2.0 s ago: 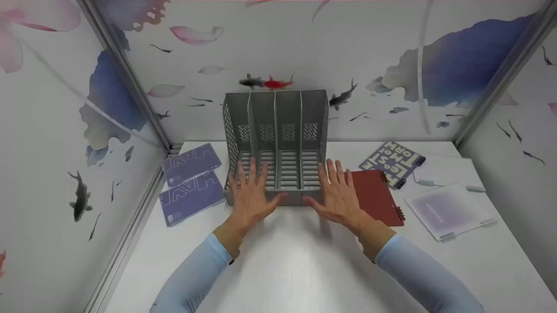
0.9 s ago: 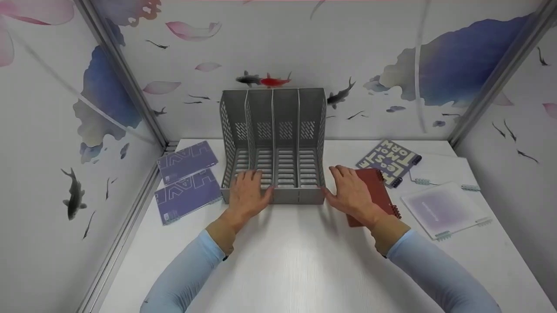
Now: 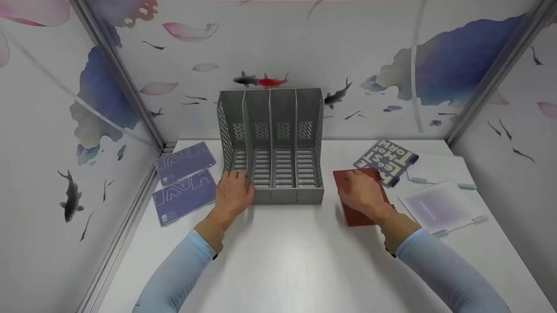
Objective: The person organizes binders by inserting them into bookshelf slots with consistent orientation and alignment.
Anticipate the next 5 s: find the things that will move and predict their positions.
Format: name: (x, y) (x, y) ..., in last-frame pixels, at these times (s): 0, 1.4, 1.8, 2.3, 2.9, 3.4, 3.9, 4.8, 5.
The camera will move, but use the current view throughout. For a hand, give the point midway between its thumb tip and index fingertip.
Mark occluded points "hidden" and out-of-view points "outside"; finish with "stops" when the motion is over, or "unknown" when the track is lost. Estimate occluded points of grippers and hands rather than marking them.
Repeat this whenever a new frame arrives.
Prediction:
red ring binder: (360, 202) (360, 202) (364, 197) (364, 196) (362, 194) (363, 194) (363, 188) (359, 167) (357, 163)
left hand: (253, 181) (233, 174) (233, 175) (232, 174) (232, 176) stops
right hand: (346, 183) (385, 193) (378, 198) (376, 197) (375, 196) (376, 194) (374, 187) (370, 171) (368, 167)

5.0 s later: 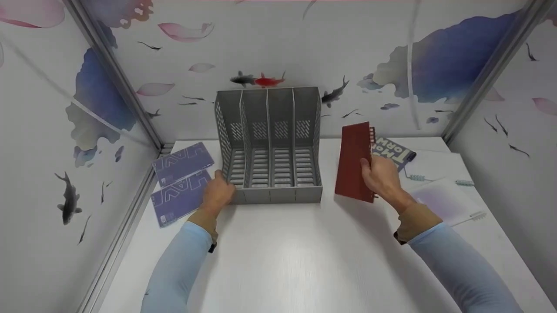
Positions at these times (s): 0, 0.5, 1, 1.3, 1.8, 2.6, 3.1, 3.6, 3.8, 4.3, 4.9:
red ring binder: (355, 162) (348, 153) (340, 149) (335, 147) (322, 147) (320, 140) (314, 140) (312, 141) (313, 142) (314, 140) (313, 137)
right hand: (366, 165) (359, 160) (349, 154) (342, 153) (329, 152) (325, 157) (318, 158) stops

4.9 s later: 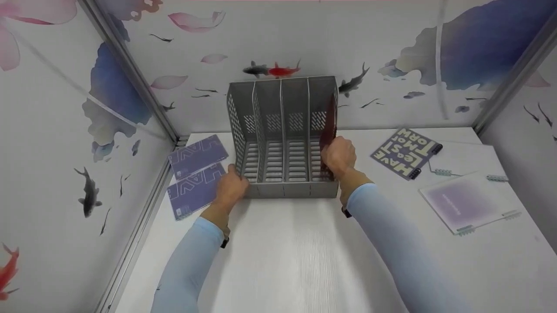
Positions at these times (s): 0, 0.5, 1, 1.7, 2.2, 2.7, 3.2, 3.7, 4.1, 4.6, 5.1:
dark blue binder with yellow lettering: (406, 153) (406, 153) (406, 153) (406, 153) (406, 153) (406, 153) (404, 153) (401, 153) (398, 155) (390, 159) (386, 162)
right hand: (334, 150) (338, 152) (337, 153) (349, 156) (376, 160) (398, 164) (407, 175) (403, 178) (401, 177) (404, 179) (401, 183)

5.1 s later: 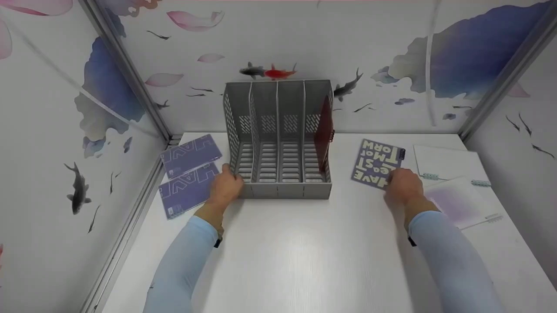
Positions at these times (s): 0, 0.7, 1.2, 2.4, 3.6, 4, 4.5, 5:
dark blue binder with yellow lettering: (378, 164) (375, 170) (370, 174) (370, 169) (375, 161) (375, 156) (367, 150) (361, 150)
right hand: (391, 186) (390, 190) (389, 187) (384, 176) (388, 169) (384, 165) (377, 158) (369, 157)

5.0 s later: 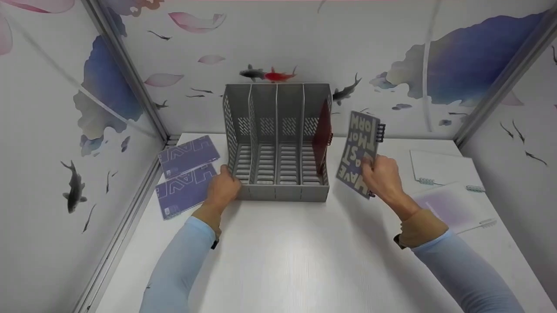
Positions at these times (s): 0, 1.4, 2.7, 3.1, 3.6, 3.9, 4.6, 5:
dark blue binder with yellow lettering: (359, 154) (339, 156) (324, 140) stops
right hand: (366, 161) (344, 165) (329, 161) (324, 166) (320, 165) (319, 164) (325, 167) (330, 169)

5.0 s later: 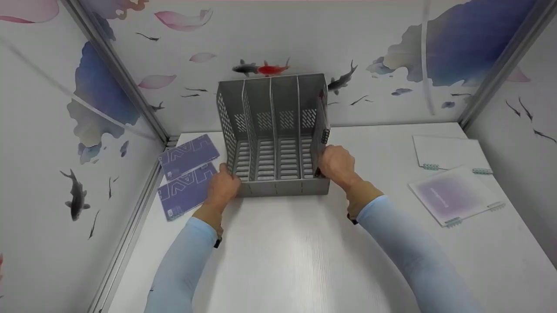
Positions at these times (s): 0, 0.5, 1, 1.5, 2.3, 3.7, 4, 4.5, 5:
right hand: (330, 161) (330, 161) (326, 156) (324, 156) (322, 155) (356, 165) (366, 169) (376, 172) (391, 179)

